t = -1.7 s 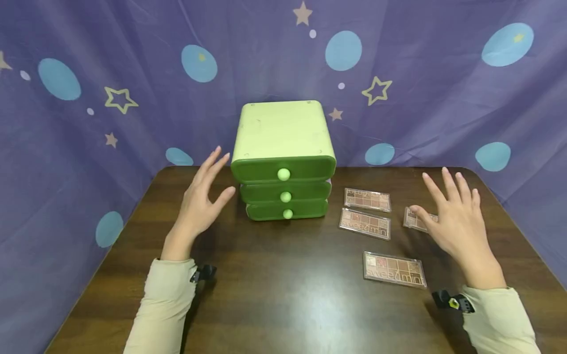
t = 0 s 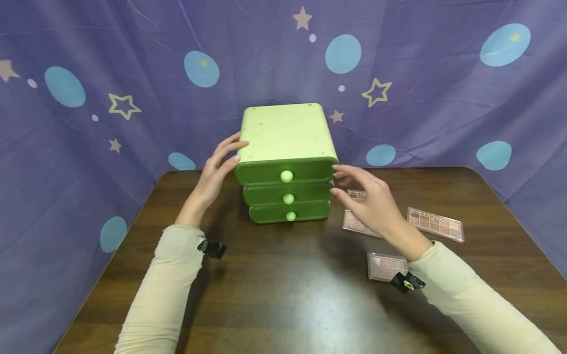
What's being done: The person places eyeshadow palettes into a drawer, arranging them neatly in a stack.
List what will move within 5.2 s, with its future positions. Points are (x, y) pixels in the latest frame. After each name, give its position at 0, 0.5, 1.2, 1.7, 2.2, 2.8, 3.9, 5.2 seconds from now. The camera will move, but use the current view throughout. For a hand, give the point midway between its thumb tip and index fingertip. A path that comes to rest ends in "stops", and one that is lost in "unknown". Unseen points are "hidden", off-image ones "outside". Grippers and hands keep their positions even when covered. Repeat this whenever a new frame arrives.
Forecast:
green drawer with round knob: (287, 172) (287, 172) (286, 175) (287, 187) (288, 201) (289, 217) stops
right hand: (327, 180) (287, 179) (280, 180) (281, 194) (282, 210) (283, 228) (324, 251) (388, 273)

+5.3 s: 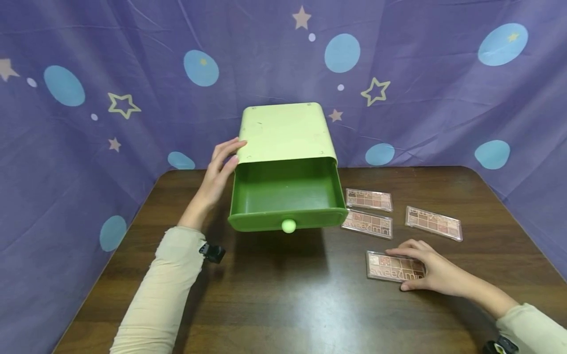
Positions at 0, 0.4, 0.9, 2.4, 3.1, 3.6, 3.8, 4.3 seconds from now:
clear eyeshadow palette: (397, 268) (398, 269) (400, 256) (371, 194) (310, 189) (286, 196) (284, 197) (282, 201)
right hand: (387, 270) (387, 270) (390, 256) (368, 201) (303, 195) (281, 199) (277, 198) (275, 202)

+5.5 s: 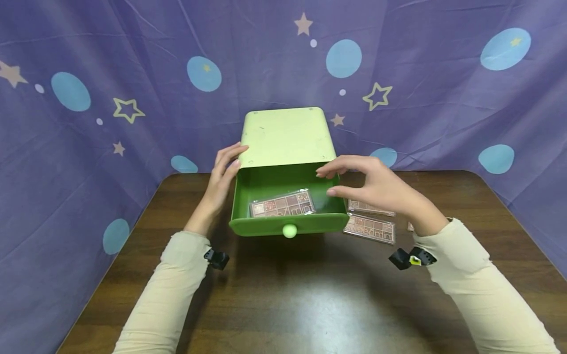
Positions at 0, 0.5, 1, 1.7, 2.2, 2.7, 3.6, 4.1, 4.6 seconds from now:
clear eyeshadow palette: (369, 228) (369, 228) (369, 228) (369, 229) (369, 229) (372, 226) (383, 207) (387, 197) (373, 192)
right hand: (317, 185) (362, 196) (373, 213) (370, 228) (366, 230) (369, 227) (386, 209) (392, 205) (378, 199)

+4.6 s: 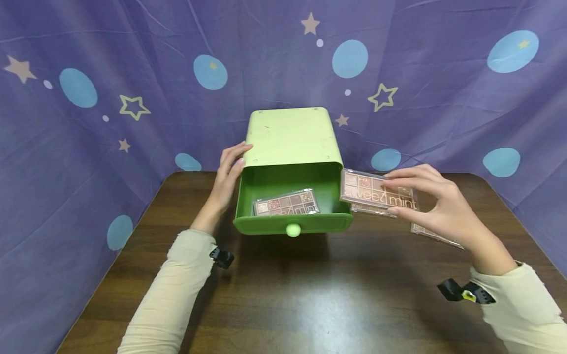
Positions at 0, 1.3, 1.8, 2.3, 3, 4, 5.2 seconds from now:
clear eyeshadow palette: (379, 193) (301, 196) (295, 201) stops
right hand: (382, 200) (298, 199) (295, 203) (296, 198) (348, 192) (430, 211) (445, 234)

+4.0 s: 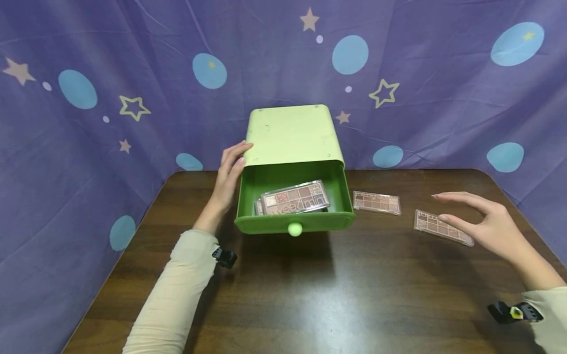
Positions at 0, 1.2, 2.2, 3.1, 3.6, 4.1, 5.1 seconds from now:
clear eyeshadow palette: (444, 227) (443, 227) (444, 226) (423, 205) (386, 196) (340, 190) (298, 197)
right hand: (433, 208) (448, 231) (445, 230) (426, 213) (391, 205) (342, 197) (299, 201)

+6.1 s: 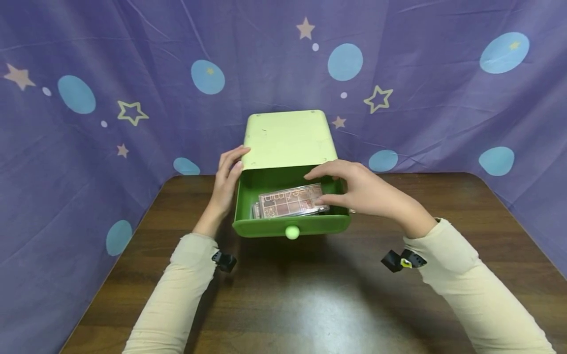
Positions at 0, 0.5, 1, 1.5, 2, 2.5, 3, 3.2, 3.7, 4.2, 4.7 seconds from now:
clear eyeshadow palette: (373, 206) (373, 206) (373, 206) (373, 206) (371, 205) (372, 205) (373, 204) (375, 200) (380, 193) (378, 189) (365, 189)
right hand: (306, 192) (352, 184) (374, 192) (373, 198) (369, 204) (367, 208) (370, 208) (374, 203) (378, 196) (382, 196) (371, 196)

